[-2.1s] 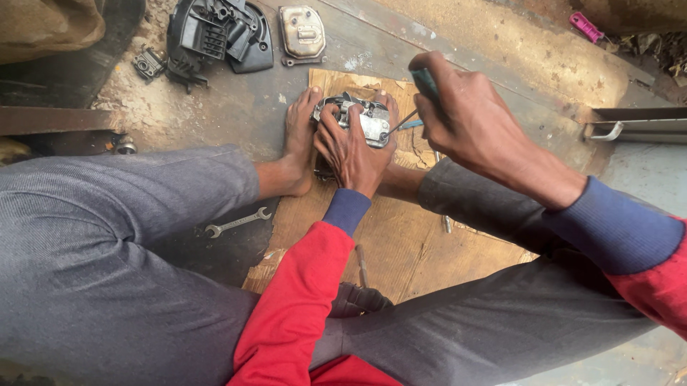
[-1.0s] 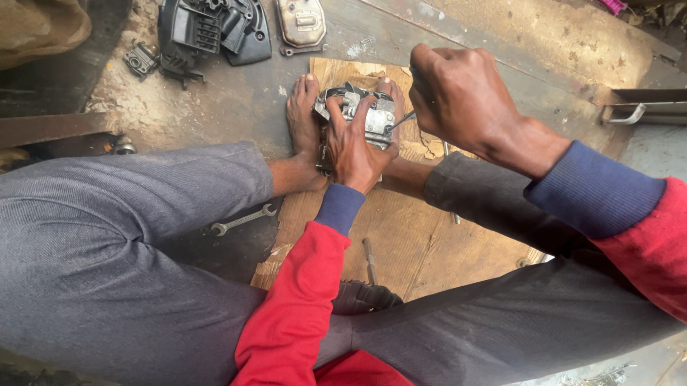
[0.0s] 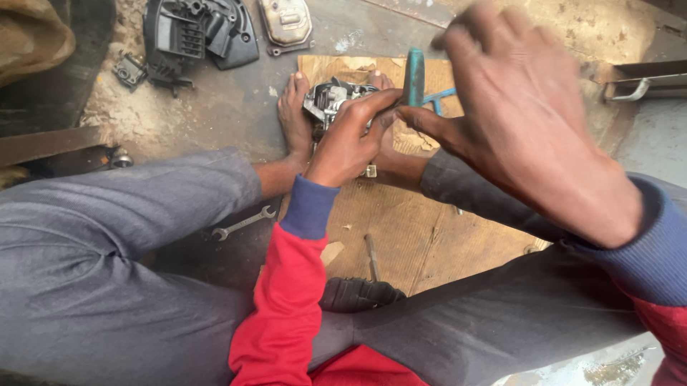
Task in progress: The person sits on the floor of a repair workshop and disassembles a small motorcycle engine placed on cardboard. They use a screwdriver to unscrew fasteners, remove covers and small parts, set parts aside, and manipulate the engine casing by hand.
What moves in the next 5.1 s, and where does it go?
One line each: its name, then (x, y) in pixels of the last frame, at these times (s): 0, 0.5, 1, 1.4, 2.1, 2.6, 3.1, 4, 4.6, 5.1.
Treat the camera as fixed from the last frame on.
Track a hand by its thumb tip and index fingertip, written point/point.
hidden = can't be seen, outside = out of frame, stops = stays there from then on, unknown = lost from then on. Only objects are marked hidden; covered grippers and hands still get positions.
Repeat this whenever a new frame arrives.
teal T-handle screwdriver: (413, 84) (403, 82) (404, 65) (393, 62) (395, 87) (417, 77) (412, 76) (409, 83) (397, 86) (435, 21)
left hand: (392, 115)/(401, 91) (405, 111)/(388, 98) (388, 111)/(392, 88) (398, 110)/(397, 89) (391, 114)/(396, 96) (396, 113)/(393, 91) (395, 107)/(385, 92) (401, 113)/(390, 94) (374, 124)/(376, 112) (328, 82)/(333, 69)
right hand: (420, 109)/(438, 53) (417, 70)/(423, 37) (434, 93)/(417, 79) (415, 106)/(396, 75) (431, 93)/(399, 73) (400, 101)/(401, 48) (389, 107)/(388, 51) (402, 134)/(381, 25) (406, 95)/(390, 65) (446, 17)/outside

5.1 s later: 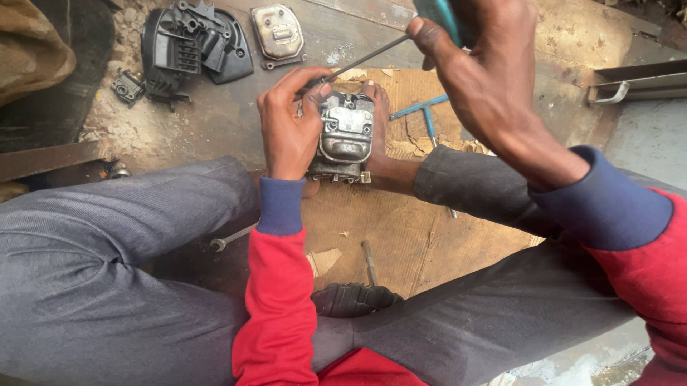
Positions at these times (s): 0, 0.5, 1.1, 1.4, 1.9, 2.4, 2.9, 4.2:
teal T-handle screwdriver: (419, 30) (381, 59) (379, 65) (379, 65) (373, 53) (351, 90) (326, 85) hidden
small steel bolt: (320, 84) (285, 95) hidden hidden hidden hidden hidden hidden
left hand: (321, 91)/(325, 79) (275, 79)/(285, 75) (285, 83)/(298, 89) (289, 83)/(301, 89) (296, 86)/(307, 93) (311, 99)/(317, 101) (324, 100)/(313, 91) (306, 101)/(303, 85)
right hand: (428, 26)/(432, 10) (385, 56)/(383, 32) (376, 69)/(374, 44) (374, 67)/(377, 44) (370, 55)/(368, 26) (365, 87)/(346, 50) (304, 81)/(327, 86) (293, 124)/(246, 78)

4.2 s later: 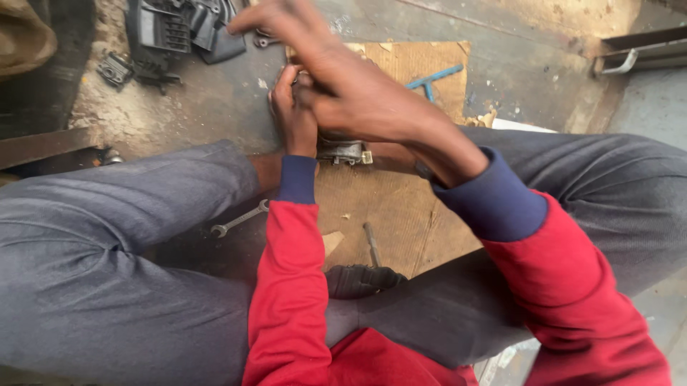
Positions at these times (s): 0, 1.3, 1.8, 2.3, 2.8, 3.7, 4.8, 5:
silver metal valve cover: (351, 111) (351, 111) (351, 111) (351, 111) (351, 111) (343, 113) (375, 105) (380, 116)
left hand: (308, 76)/(304, 59) (346, 87)/(332, 77) (344, 89)/(344, 78) (334, 92)/(334, 79) (342, 103)/(336, 92) (342, 100)/(330, 91) (375, 84)/(347, 77) (381, 90)/(358, 85)
right hand: (301, 94)/(251, 42) (361, 30)/(325, 0) (364, 49)/(329, 20) (330, 88)/(316, 8) (341, 47)/(322, 3) (357, 142)/(345, 75) (401, 137)/(359, 55) (408, 150)/(367, 73)

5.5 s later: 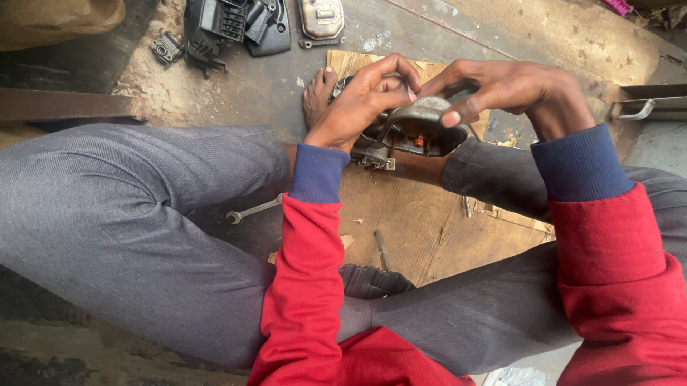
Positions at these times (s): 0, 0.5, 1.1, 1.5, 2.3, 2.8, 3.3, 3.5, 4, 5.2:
teal T-handle screwdriver: (470, 129) (457, 139) (440, 152) (433, 153) (427, 153) (394, 173) (395, 157) (397, 157) (412, 121) hidden
silver metal valve cover: (423, 125) (423, 122) (421, 95) (417, 93) (414, 94) (408, 105) (380, 90) (378, 96) (373, 102) (288, 36)
left hand: (414, 98)/(416, 88) (402, 86)/(407, 91) (376, 73)/(392, 50) (375, 62)/(394, 48) (355, 48)/(369, 51) (416, 21)/(408, 70) (365, 73)/(366, 61) (348, 96)/(361, 66) (343, 92)/(352, 72) (311, 65)/(277, 5)
right hand: (453, 127)/(432, 94) (456, 107)/(433, 89) (470, 57)/(424, 85) (464, 52)/(418, 78) (462, 55)/(419, 78) (416, 60)/(378, 75) (421, 47)/(376, 76) (416, 53)/(374, 78) (406, 63)/(378, 73) (428, 141)/(425, 96)

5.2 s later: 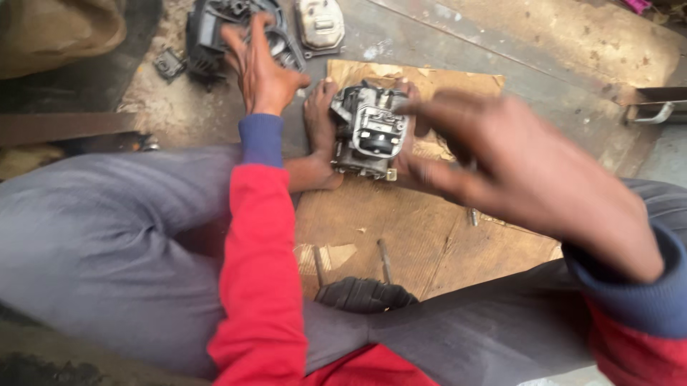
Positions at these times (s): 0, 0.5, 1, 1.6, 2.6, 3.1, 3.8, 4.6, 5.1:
teal T-handle screwdriver: hidden hidden hidden hidden hidden hidden hidden (391, 168) (396, 154)
small engine block: (370, 131) (370, 131) (370, 131) (370, 131) (370, 131) (370, 131) (370, 131) (371, 122) (370, 112)
silver metal valve cover: (279, 51) (282, 76) (272, 74) (272, 86) stops
left hand: (306, 77)/(269, 19) (286, 98)/(285, 55) (296, 98)/(285, 56) (392, 99)/(385, 74) (377, 159)/(375, 142) (373, 160)/(378, 135) (369, 159)/(379, 132) (368, 159)/(376, 129) (367, 150)/(366, 127)
right hand: (413, 167)/(412, 117) (484, 156)/(472, 91) (531, 141)/(479, 67) (505, 118)/(491, 96) (452, 156)/(432, 110) (448, 159)/(437, 124) (413, 165)/(410, 144) (378, 166)/(390, 142) (380, 149)/(393, 124)

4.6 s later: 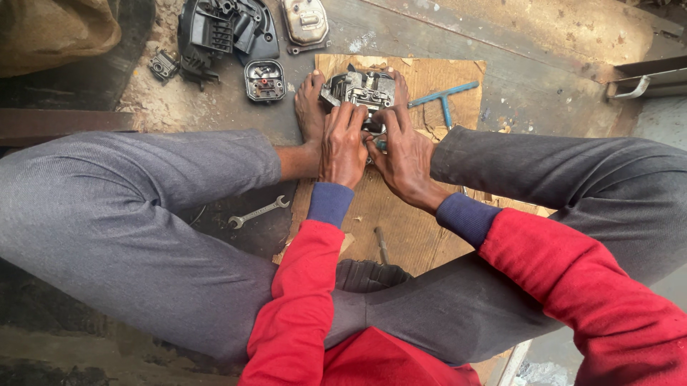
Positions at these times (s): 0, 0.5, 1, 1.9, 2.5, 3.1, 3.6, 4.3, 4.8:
teal T-handle screwdriver: (381, 145) (384, 130) hidden hidden hidden hidden hidden (375, 136) (413, 82)
small engine block: (360, 104) (359, 95) (359, 98) (356, 105) (357, 108) (359, 86) (362, 94) (361, 114) (362, 118)
left hand: (359, 139)/(365, 108) (358, 131)/(355, 107) (354, 127)/(357, 111) (332, 123)/(337, 100) (328, 113)/(328, 112) (326, 75)/(332, 42) (334, 84)/(341, 60) (356, 65)/(339, 58) (351, 67)/(343, 65)
right hand: (368, 144)/(378, 119) (370, 127)/(379, 102) (366, 135)/(370, 120) (364, 128)/(358, 85) (369, 137)/(373, 103) (365, 130)/(352, 100) (350, 163)/(345, 151) (386, 154)/(374, 137) (409, 83)/(413, 74)

